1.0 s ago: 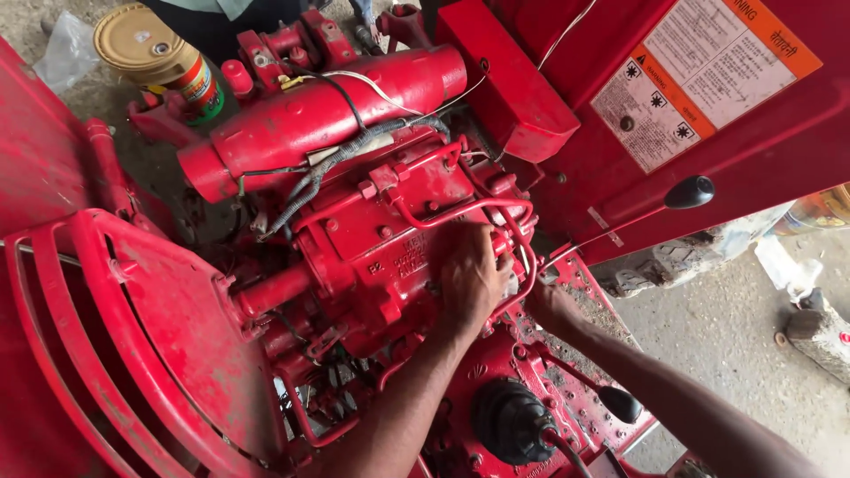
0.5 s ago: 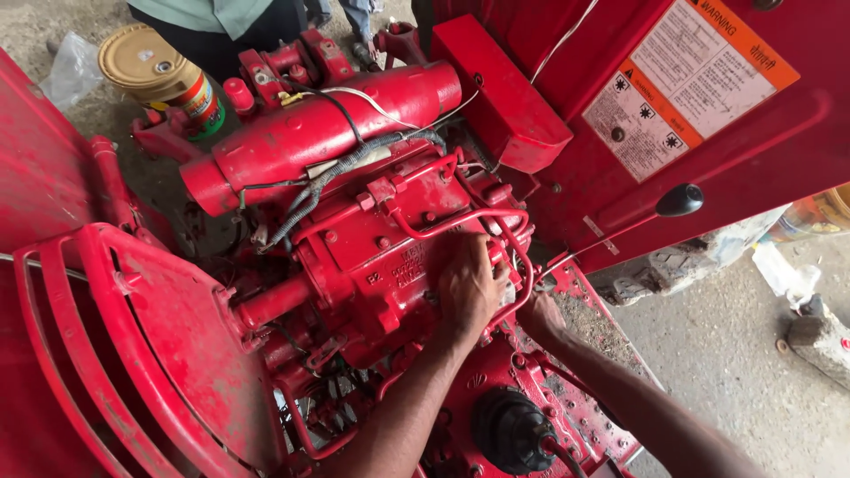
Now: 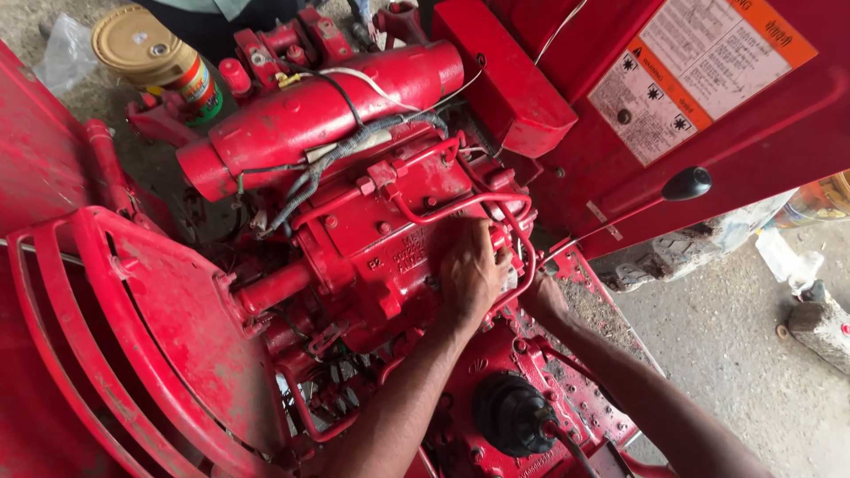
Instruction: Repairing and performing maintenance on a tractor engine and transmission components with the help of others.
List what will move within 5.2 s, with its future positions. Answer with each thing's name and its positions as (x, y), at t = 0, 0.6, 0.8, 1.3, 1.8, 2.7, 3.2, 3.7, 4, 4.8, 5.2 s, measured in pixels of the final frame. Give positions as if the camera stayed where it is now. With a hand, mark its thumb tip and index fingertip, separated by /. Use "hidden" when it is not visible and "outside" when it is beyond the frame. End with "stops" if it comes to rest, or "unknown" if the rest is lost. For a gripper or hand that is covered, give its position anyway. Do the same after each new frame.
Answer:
metal wrench: hidden hidden hidden hidden hidden (620, 216) (485, 171) (455, 172) (460, 180) (451, 188) (458, 174)
small grey-white rag: (510, 276) (511, 281) (512, 281) (504, 274) (506, 277) (511, 273) (447, 249) (437, 259) (443, 250) (447, 263) (449, 251)
left hand: (505, 242)/(490, 230) (507, 244)/(492, 229) (507, 244)/(492, 229) (504, 249)/(488, 229) (503, 247)/(485, 226) (510, 230)/(496, 209) (443, 221)/(437, 218) (431, 200)/(423, 191) (427, 193)/(426, 178) (434, 205)/(428, 191) (435, 197)/(431, 183)
right hand: (528, 286)/(527, 294) (525, 287)/(524, 293) (520, 289)/(517, 289) (490, 276)/(486, 261) (500, 289)/(494, 280) (661, 243)/(666, 233) (533, 170)/(531, 167) (503, 150)/(498, 144) (505, 185)/(503, 168) (495, 166)/(494, 160) (505, 161)/(509, 147)

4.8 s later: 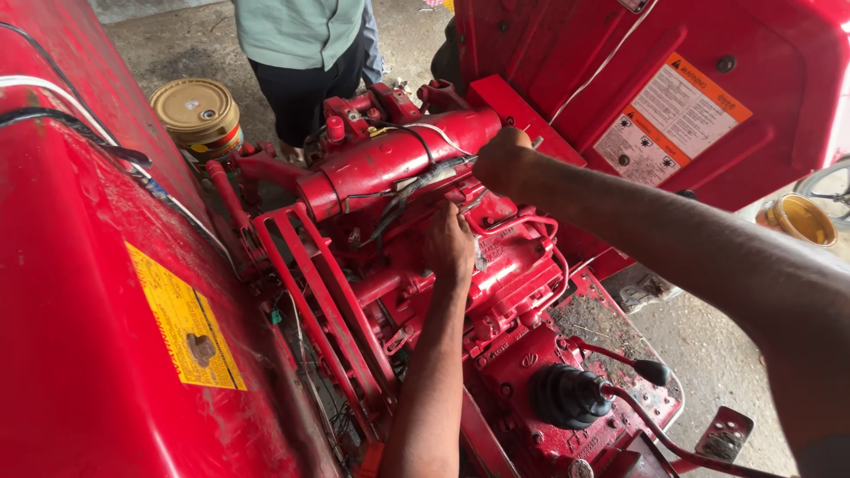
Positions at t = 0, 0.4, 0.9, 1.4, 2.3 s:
metal wrench: (474, 200) (477, 190) (463, 192) (465, 189) (496, 160)
small grey-white rag: (478, 258) (476, 250) (490, 281) (473, 303) (467, 290)
left hand: (462, 215)/(456, 206) (459, 210)/(455, 201) (482, 241)/(479, 244) (491, 276)/(478, 281) (488, 257)/(473, 267)
right hand: (506, 180)/(503, 176) (511, 176)/(511, 166) (504, 185)/(495, 165) (501, 184)/(496, 164) (528, 174)/(526, 155)

